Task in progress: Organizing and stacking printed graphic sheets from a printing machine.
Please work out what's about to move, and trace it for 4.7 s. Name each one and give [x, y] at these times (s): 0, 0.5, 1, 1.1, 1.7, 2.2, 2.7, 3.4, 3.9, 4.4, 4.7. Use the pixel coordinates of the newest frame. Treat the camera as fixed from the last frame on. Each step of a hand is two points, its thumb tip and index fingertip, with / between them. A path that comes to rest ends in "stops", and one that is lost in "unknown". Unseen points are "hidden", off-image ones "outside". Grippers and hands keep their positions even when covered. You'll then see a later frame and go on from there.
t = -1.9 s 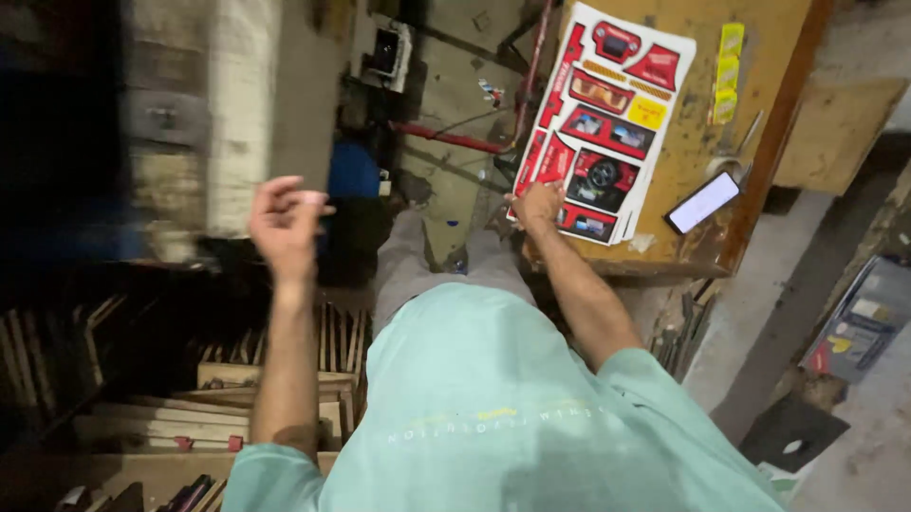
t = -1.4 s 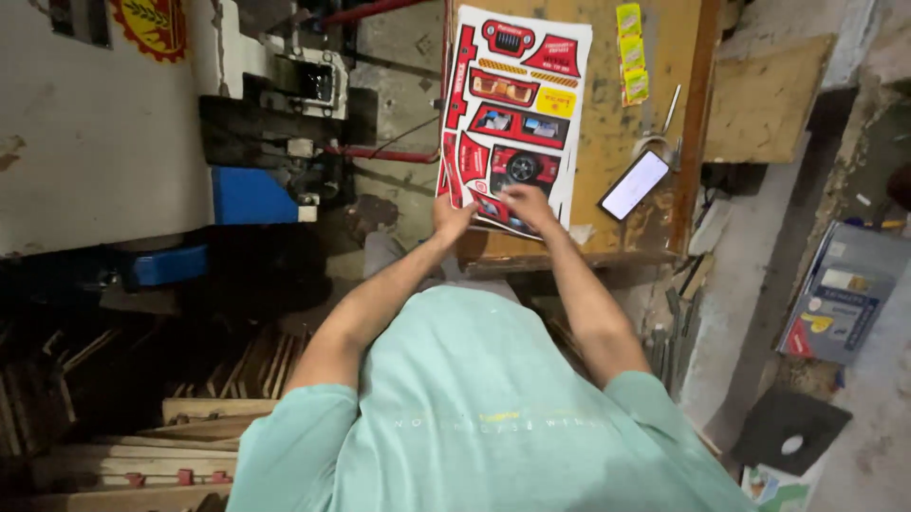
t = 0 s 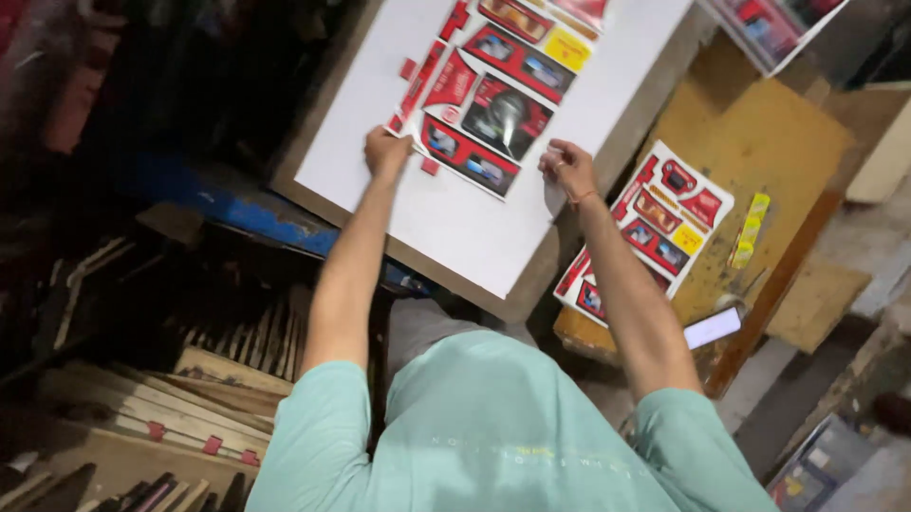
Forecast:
red car sticker sheet: [498, 78] [401, 79] hidden hidden hidden hidden hidden hidden hidden hidden hidden
red car sticker sheet: [652, 239] [678, 241] [681, 239] [683, 243] [705, 219] [500, 58] [431, 63] [431, 63] [431, 63] [431, 63] hidden
red car sticker sheet: hidden hidden hidden hidden [651, 220] [651, 220] [651, 220] [611, 213] [640, 217] [528, 93] [488, 56]
left hand: [408, 140]/[399, 138] [451, 222]/[440, 206] [587, 299]/[585, 290] [601, 288]/[597, 280] [558, 245]/[559, 227] [409, 125]/[398, 119] [353, 123]/[336, 114] [572, 302]/[573, 286] [677, 292]/[676, 273] [440, 187]/[435, 176] [393, 127]/[383, 122]
right hand: [554, 154]/[555, 143] [560, 279]/[583, 285] [599, 289]/[601, 283] [617, 295]/[626, 286] [650, 257]/[640, 223] [535, 139]/[544, 122] [602, 163]/[603, 162] [578, 277]/[581, 278] [660, 296]/[656, 276] [595, 194]/[603, 167] [531, 132]/[538, 114]

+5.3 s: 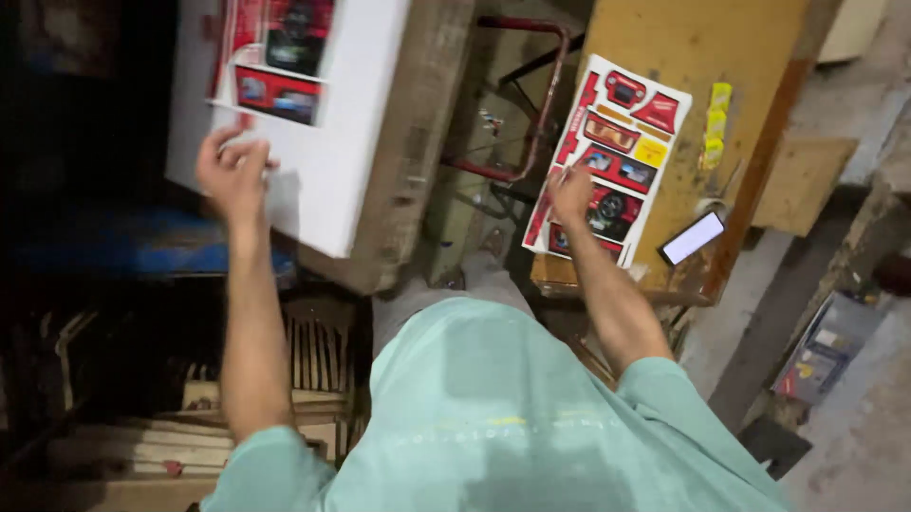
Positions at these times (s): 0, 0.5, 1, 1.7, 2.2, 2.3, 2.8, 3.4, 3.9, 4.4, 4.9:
red car sticker sheet: [612, 164] [607, 157] [622, 166] [381, 49] [315, 26] [306, 70] [306, 70] [306, 70] [306, 70] hidden hidden
red car sticker sheet: hidden hidden hidden [592, 172] [592, 172] [592, 172] [634, 152] [632, 160] [544, 95] outside [284, 14]
left hand: [265, 145]/[240, 132] [536, 245]/[537, 229] [616, 229]/[611, 217] [322, 142]/[313, 140] [305, 126]/[294, 122] [281, 130]/[264, 124] [456, 199]/[447, 187] [604, 214]/[595, 207] [445, 185]/[438, 169] [309, 95]/[296, 93] [250, 134]/[225, 125]
right hand: [544, 179]/[559, 185] [554, 224]/[559, 228] [619, 232]/[619, 217] [463, 115]/[470, 87] [468, 101]/[467, 85] [503, 108]/[504, 99] [539, 216]/[553, 215] [608, 221]/[617, 211] [580, 164]/[570, 132] [455, 71]/[460, 50] [542, 138]/[553, 138]

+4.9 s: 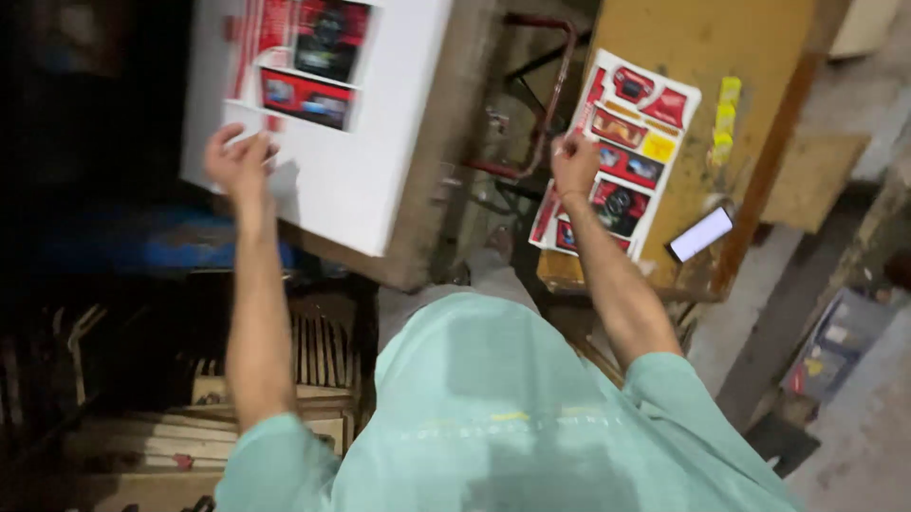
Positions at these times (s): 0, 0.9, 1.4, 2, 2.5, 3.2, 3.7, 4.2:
red car sticker sheet: [621, 159] [605, 159] [555, 111] outside [278, 8] hidden hidden hidden
red car sticker sheet: hidden hidden [618, 152] [618, 152] [618, 152] [566, 142] [569, 139] outside
left hand: [269, 140]/[244, 130] [604, 226]/[597, 219] [506, 200]/[501, 182] [328, 100]/[317, 99] [280, 141]/[257, 128] [565, 236]/[561, 223] [630, 208]/[632, 186] [334, 113]/[324, 106]
right hand: [556, 147]/[566, 147] [619, 225]/[625, 219] [618, 181]/[601, 147] [474, 76]/[479, 54] [550, 157]/[563, 162] [580, 224]/[582, 217] [629, 203]/[619, 177] [485, 77]/[498, 53]

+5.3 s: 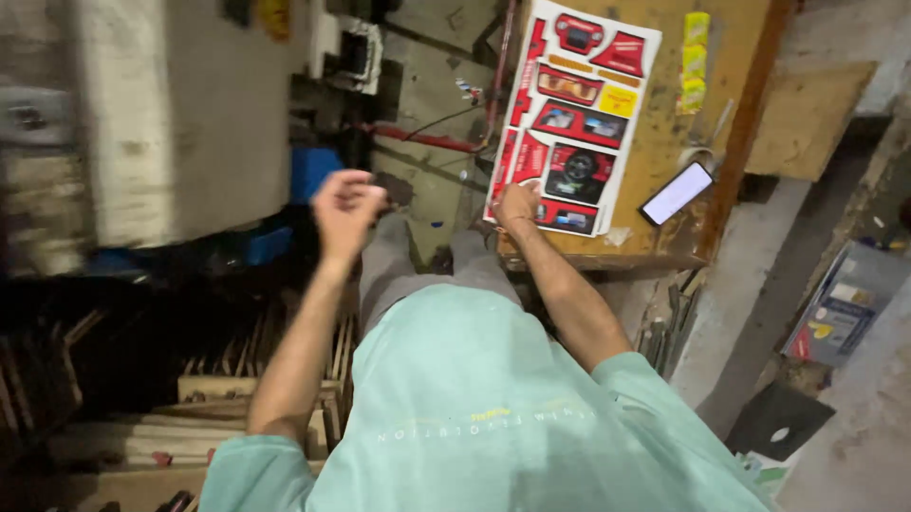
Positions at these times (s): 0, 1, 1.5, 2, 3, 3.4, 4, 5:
red car sticker sheet: [575, 121] [470, 60] outside outside hidden hidden hidden hidden
red car sticker sheet: hidden [561, 106] [561, 106] [561, 106] [532, 113] [509, 100] outside hidden
left hand: [377, 192]/[367, 180] [395, 165]/[389, 148] [194, 100]/[185, 101] [169, 118]/[152, 115] [519, 193]/[508, 184] [495, 174]/[491, 151] [215, 106]/[204, 107] [503, 456]/[535, 450]
right hand: [489, 203]/[507, 199] [520, 157]/[508, 121] [348, 62]/[352, 34] [401, 45]/[400, 32] [549, 200]/[561, 189] [546, 167]/[535, 140] [362, 62]/[366, 39] [483, 191]/[498, 187]

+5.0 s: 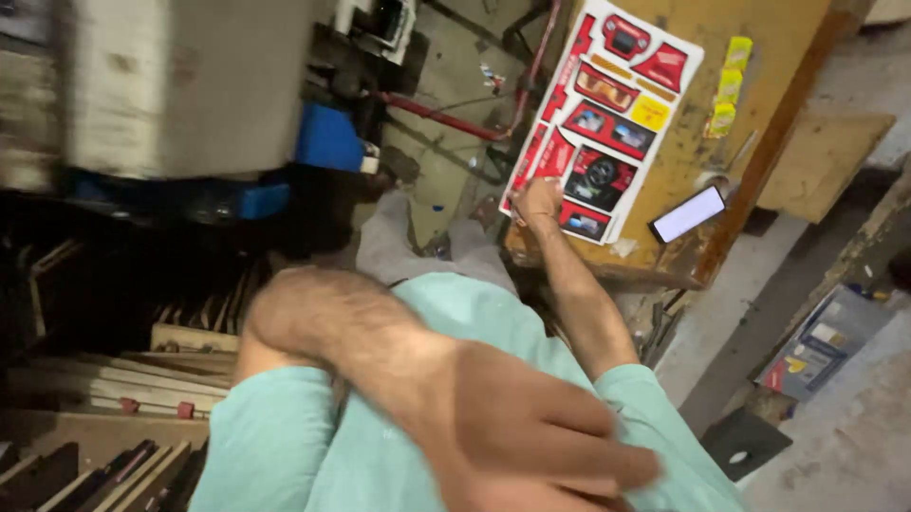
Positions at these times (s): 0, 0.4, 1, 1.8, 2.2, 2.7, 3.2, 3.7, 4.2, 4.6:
red car sticker sheet: [604, 125] [595, 119] [525, 88] outside outside outside outside outside hidden hidden
red car sticker sheet: hidden hidden [585, 119] [585, 119] [585, 119] [556, 104] [560, 111] outside outside outside
left hand: [582, 489]/[630, 493] [525, 220]/[523, 195] [478, 153]/[474, 130] [212, 23]/[200, 25] [161, 76]/[132, 57] [489, 211]/[492, 193] [542, 184]/[539, 175] [286, 79]/[275, 67] [228, 1]/[217, 3] [157, 49]/[129, 30]
right hand: [513, 190]/[529, 190] [534, 189]/[539, 191] [554, 181]/[547, 144] [393, 25]/outside [476, 156]/[505, 170] [493, 178]/[501, 179] [565, 201]/[569, 185] [467, 99]/[479, 58] [399, 19]/outside [503, 111]/[524, 117]

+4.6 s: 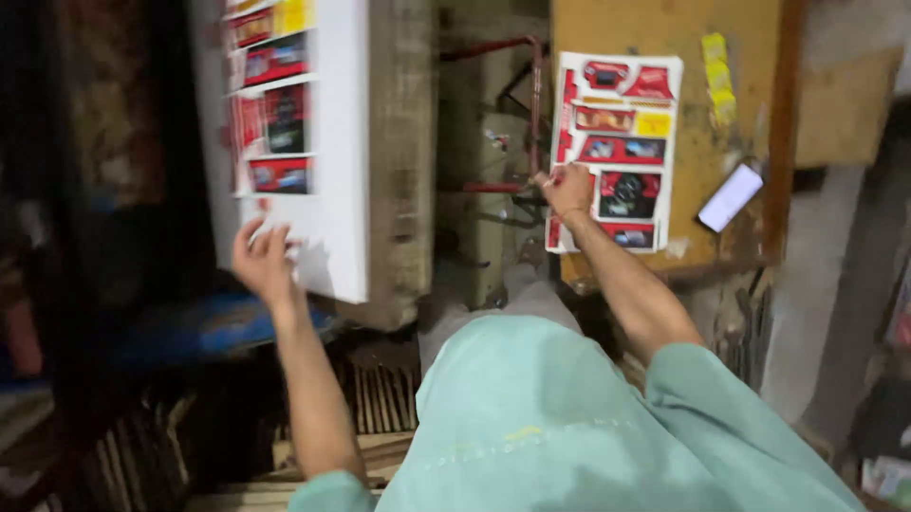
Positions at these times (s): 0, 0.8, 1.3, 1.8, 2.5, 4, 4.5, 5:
red car sticker sheet: [615, 151] [578, 158] [541, 161] [376, 74] [256, 95] [256, 95] hidden hidden
red car sticker sheet: hidden hidden [613, 154] [613, 154] [613, 154] [408, 113] [320, 75] [248, 87]
left hand: [279, 226]/[260, 220] [571, 244]/[561, 234] [547, 231]/[542, 219] [326, 183]/[318, 182] [288, 251]/[267, 243] [358, 222]/[351, 214] [292, 176]/[282, 177] [297, 236]/[280, 227]
right hand: [535, 177]/[554, 175] [583, 238]/[589, 228] [610, 209]/[596, 183] [437, 138]/[445, 114] [532, 191]/[553, 192] [508, 170]/[499, 141] [422, 121]/[421, 97] [542, 207]/[574, 202]

